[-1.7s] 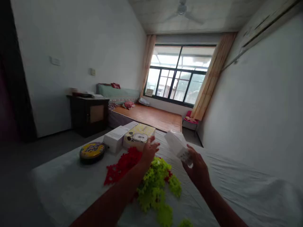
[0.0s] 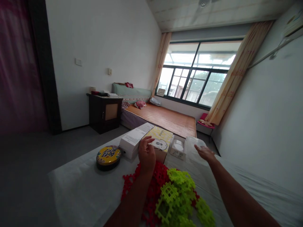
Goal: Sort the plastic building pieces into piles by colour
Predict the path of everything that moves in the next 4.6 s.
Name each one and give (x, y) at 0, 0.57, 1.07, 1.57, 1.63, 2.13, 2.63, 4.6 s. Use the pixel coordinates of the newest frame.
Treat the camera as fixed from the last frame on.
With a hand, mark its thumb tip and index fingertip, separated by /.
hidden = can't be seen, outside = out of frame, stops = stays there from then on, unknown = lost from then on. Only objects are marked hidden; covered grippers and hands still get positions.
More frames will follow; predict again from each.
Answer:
yellow cartoon box lid: (160, 139) (158, 139) (158, 140) (166, 144) (167, 144) (205, 139) (261, 196) (279, 209)
cardboard box base: (160, 156) (160, 156) (157, 157) (150, 141) (150, 141) (161, 148) (168, 150) (201, 163)
bunch of grey building pieces: hidden hidden hidden (149, 140) (149, 140) (157, 144) (160, 143) (170, 179)
left hand: (150, 146)/(154, 141) (143, 146)/(142, 139) (149, 147)/(143, 141) (159, 145)/(159, 142) (162, 146)/(162, 144) (149, 142)/(150, 137) (150, 147)/(148, 142) (197, 173)/(189, 160)
right hand: (195, 144)/(199, 145) (153, 149)/(158, 139) (164, 144)/(169, 142) (178, 143)/(171, 148) (181, 144)/(171, 149) (222, 153)/(210, 147) outside/(266, 208) outside/(282, 219)

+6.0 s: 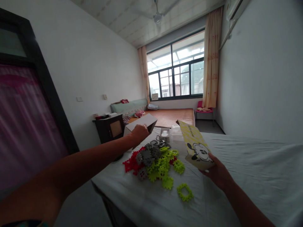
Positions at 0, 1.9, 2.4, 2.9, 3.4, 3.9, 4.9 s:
yellow cartoon box lid: (196, 146) (211, 144) (204, 135) stops
cardboard box base: (141, 126) (209, 157) (205, 146) stops
white box lid: (127, 140) (127, 140) (127, 140) (130, 139) (131, 139) (131, 139) (135, 128)
left hand: (148, 132)/(147, 128) (192, 147)/(190, 142) (142, 141)/(143, 135) (135, 142)/(128, 135) (133, 146)/(130, 134) (132, 146)/(130, 136) (136, 132)/(134, 124)

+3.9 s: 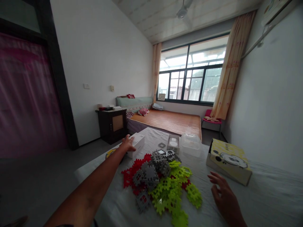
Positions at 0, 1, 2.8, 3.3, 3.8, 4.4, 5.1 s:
white box lid: (136, 143) (144, 132) (147, 146) (152, 147) (158, 144) (203, 163) (201, 167)
white box base: hidden (140, 142) (179, 150) (177, 142) (200, 154) (212, 181) (213, 185)
left hand: (135, 151)/(134, 138) (145, 137)/(143, 127) (145, 153)/(142, 146) (151, 155)/(147, 147) (156, 152)/(152, 144) (205, 175)/(194, 157) (212, 183)/(197, 162)
right hand: (213, 187)/(209, 178) (189, 169)/(186, 163) (180, 147)/(178, 146) (180, 140)/(177, 139) (206, 153)/(199, 154) (218, 173)/(206, 167) (221, 175)/(206, 172)

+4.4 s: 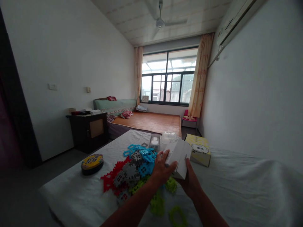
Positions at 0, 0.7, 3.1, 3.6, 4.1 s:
white box lid: (177, 155) (176, 159) (226, 159) stops
right hand: (186, 160)/(179, 158) (188, 161)/(179, 162) (169, 147)/(163, 141) (157, 145)/(155, 140) (159, 146)/(154, 140)

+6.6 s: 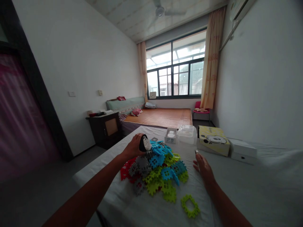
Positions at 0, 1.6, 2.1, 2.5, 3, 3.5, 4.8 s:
round yellow tin lid: (197, 160) hidden (193, 158) (191, 158) (189, 157) (192, 156) (119, 143)
round black tin base: (144, 144) (146, 140) (155, 146) (152, 141) (182, 161) (164, 140) (119, 147)
bunch of white building pieces: (147, 144) (155, 155) stops
left hand: (145, 153)/(146, 135) (144, 148)/(152, 133) (155, 157)/(160, 137) (155, 153)/(157, 132) (185, 177)/(184, 147) (170, 153)/(169, 131) (125, 147)/(115, 140)

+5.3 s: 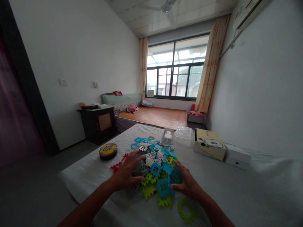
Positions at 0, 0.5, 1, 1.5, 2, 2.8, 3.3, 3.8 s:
bunch of grey building pieces: (140, 169) (144, 145) (137, 163) (137, 163) (137, 163) (137, 163) (137, 163) (132, 170)
bunch of blue building pieces: (162, 169) (163, 155) (160, 150) (158, 149) (158, 149) (158, 149) (158, 150) (161, 155)
bunch of lime green building pieces: (154, 185) (157, 175) (162, 177) (161, 176) (157, 173) (155, 173) (164, 180) (155, 176)
lime green ring piece: (187, 211) (187, 211) (187, 211) (186, 206) (193, 172) (194, 172) (189, 172) (186, 174)
left hand: (139, 177)/(142, 156) (150, 161)/(153, 154) (177, 173)/(179, 161) (170, 169)/(172, 159) (179, 174)/(180, 163) (178, 169)/(179, 170) (170, 158)/(174, 155) (142, 143)/(139, 143)
right hand: (173, 186)/(175, 162) (167, 163)/(164, 153) (187, 164)/(183, 158) (192, 215)/(182, 194) (195, 177)/(193, 166) (199, 179)/(192, 167) (187, 182)/(188, 166) (184, 189)/(183, 168)

